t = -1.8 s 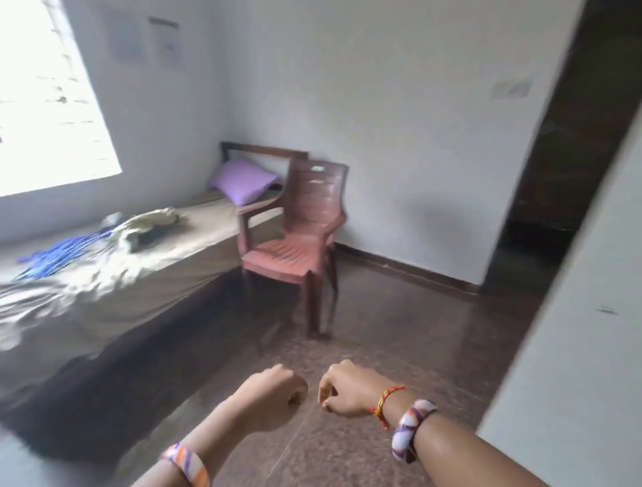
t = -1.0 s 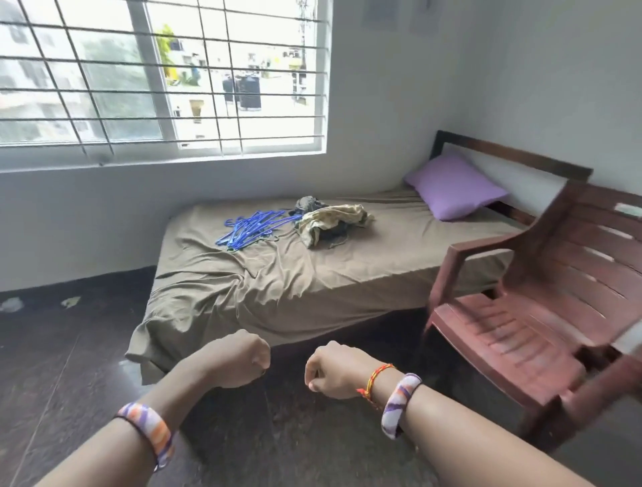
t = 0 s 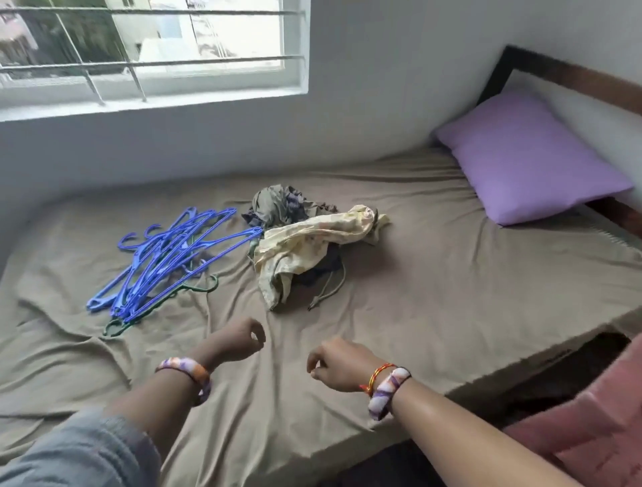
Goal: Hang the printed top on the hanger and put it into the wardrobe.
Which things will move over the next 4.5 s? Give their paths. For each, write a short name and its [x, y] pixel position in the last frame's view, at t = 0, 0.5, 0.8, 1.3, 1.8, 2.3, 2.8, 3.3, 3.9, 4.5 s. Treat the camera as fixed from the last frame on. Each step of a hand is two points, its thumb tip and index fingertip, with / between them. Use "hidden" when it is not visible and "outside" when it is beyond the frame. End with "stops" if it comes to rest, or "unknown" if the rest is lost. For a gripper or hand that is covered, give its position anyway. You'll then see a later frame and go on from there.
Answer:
cream floral printed top: [306, 241] [306, 241] [307, 233] [303, 268] [246, 309] [203, 296] [211, 295] [185, 329] [191, 380] [190, 354]
left hand: [259, 343]/[265, 340] [281, 303]/[273, 295] [294, 270]/[293, 262] [242, 300]/[254, 311] [164, 307]/[159, 292] [101, 285]/[94, 280] [132, 304]/[171, 301] [58, 321]/[76, 324] [200, 319]/[193, 323] [138, 323]/[145, 307]
right hand: [314, 367]/[307, 367] [334, 307]/[328, 314] [311, 277]/[308, 287] [254, 307]/[261, 308] [242, 363]/[259, 359] [195, 355]/[214, 352] [199, 318]/[205, 322] [264, 297]/[268, 295] [201, 363]/[181, 336] [221, 318]/[208, 320]

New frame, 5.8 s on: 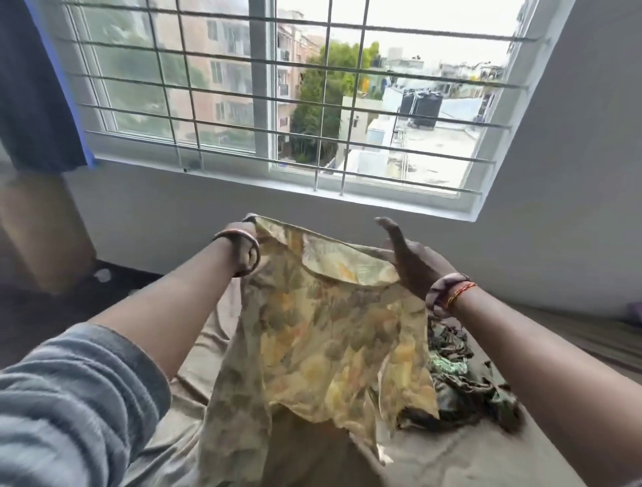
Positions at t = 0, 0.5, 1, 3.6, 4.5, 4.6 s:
cream floral printed top: [326, 336] [314, 358] [305, 375] [290, 385] hidden hidden
blue plastic hanger: hidden hidden hidden [342, 312] [386, 191] [356, 185]

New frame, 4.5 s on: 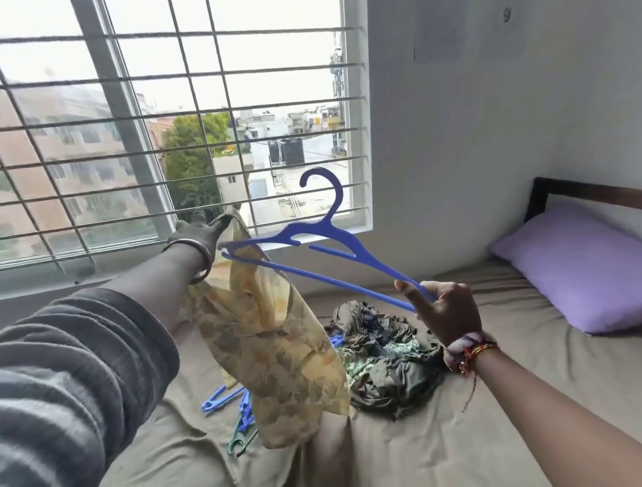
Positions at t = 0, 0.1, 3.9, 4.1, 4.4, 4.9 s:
cream floral printed top: hidden hidden [311, 256] [336, 247] [364, 265] [636, 485]
blue plastic hanger: [321, 230] [300, 233] [326, 93] [342, 75] [389, 46] hidden
right hand: [399, 279]/[422, 310] [382, 283]/[409, 315] [428, 151]/[458, 163] [473, 120]/[485, 123] [506, 93]/[519, 111] unknown

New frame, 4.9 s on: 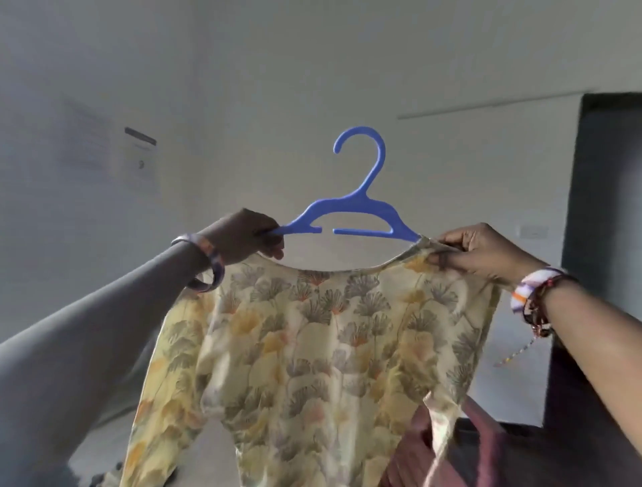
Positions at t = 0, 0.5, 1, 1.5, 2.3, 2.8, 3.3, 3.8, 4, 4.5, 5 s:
cream floral printed top: [316, 367] outside hidden hidden hidden hidden hidden hidden hidden hidden hidden
blue plastic hanger: [356, 204] outside hidden hidden hidden hidden hidden hidden hidden hidden hidden
left hand: [276, 239]/[278, 248] outside unknown
right hand: [424, 262]/[420, 255] outside unknown

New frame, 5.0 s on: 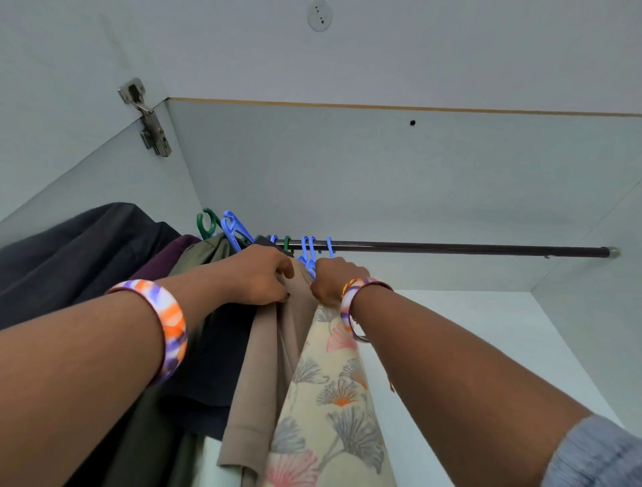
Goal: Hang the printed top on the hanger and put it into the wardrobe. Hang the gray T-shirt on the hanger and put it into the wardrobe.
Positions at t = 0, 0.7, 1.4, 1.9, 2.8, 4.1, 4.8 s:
cream floral printed top: [331, 402] outside hidden hidden hidden hidden hidden
blue plastic hanger: [330, 253] [358, 268] hidden hidden hidden hidden hidden
left hand: [288, 289]/[295, 271] [223, 360]/[211, 372] unknown
right hand: [319, 277]/[319, 273] [249, 342]/[261, 357] unknown

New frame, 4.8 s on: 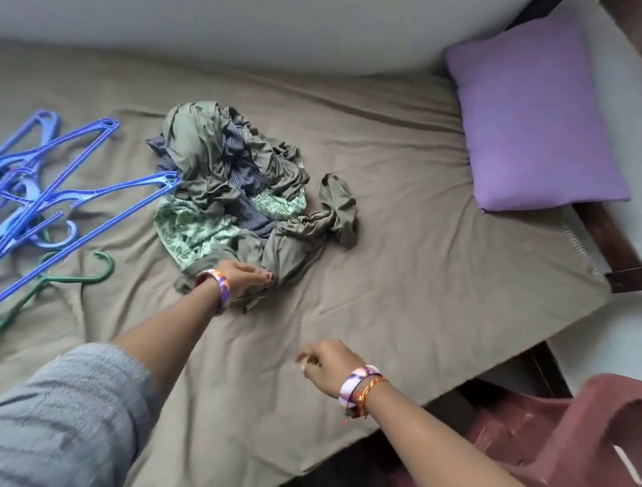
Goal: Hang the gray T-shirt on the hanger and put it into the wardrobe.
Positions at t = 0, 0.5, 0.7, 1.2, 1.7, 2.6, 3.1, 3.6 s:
olive-gray T-shirt: [291, 246] [302, 311] [280, 341] [262, 418] outside [225, 396] [239, 390] [239, 410]
left hand: [274, 279]/[270, 275] [262, 359]/[256, 365] [257, 310]/[254, 321] [113, 350]/[95, 361] unknown
right hand: [304, 359]/[291, 350] [297, 336]/[289, 347] [260, 396]/[274, 407] [313, 449]/[313, 478] outside [214, 481]/[205, 440] [197, 422]/[189, 441] outside

